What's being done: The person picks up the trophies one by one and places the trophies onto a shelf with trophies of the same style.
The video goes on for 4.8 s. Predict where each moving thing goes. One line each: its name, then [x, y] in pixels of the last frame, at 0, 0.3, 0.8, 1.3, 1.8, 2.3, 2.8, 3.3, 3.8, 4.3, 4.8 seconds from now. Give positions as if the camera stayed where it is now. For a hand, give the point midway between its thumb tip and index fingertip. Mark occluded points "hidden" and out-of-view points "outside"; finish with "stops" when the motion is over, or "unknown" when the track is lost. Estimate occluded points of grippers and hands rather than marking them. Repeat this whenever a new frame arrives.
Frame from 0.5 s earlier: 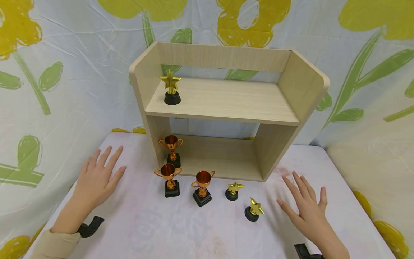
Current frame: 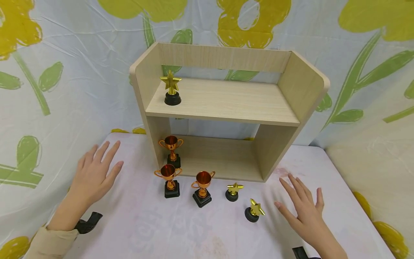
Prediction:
left hand: [126, 153] [126, 148] [122, 140] [126, 132] [126, 122] [125, 110] [126, 95] [133, 68] [143, 43] [155, 43] [163, 53]
right hand: [283, 192] [281, 194] [276, 196] [274, 197] [272, 197] [270, 200] [265, 204] stops

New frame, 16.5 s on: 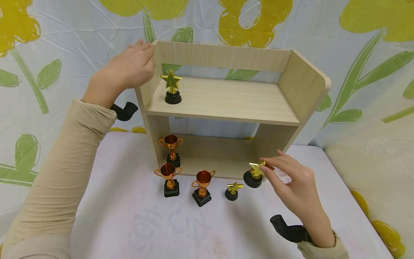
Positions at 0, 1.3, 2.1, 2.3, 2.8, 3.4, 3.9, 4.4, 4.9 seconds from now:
gold star trophy with black round base: [254, 175] [249, 166] [248, 164] [247, 162] [246, 160] [245, 156] [244, 152] [242, 149] [241, 145]
right hand: [268, 167] [262, 159] [261, 155] [261, 154] [260, 152] [259, 147] [257, 142] [255, 139] [255, 134]

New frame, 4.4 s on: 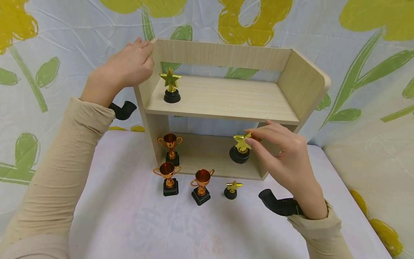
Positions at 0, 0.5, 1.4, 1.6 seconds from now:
gold star trophy with black round base: [241, 148] [240, 144] [238, 132] [238, 129]
right hand: [254, 139] [254, 134] [251, 121] [251, 117]

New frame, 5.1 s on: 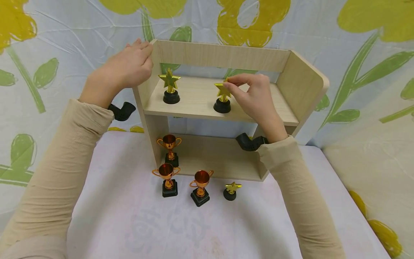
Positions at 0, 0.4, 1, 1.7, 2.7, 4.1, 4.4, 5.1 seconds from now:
right hand: [231, 83] [231, 82] [230, 80] [229, 79] [244, 81] [257, 109] [258, 115] [260, 132]

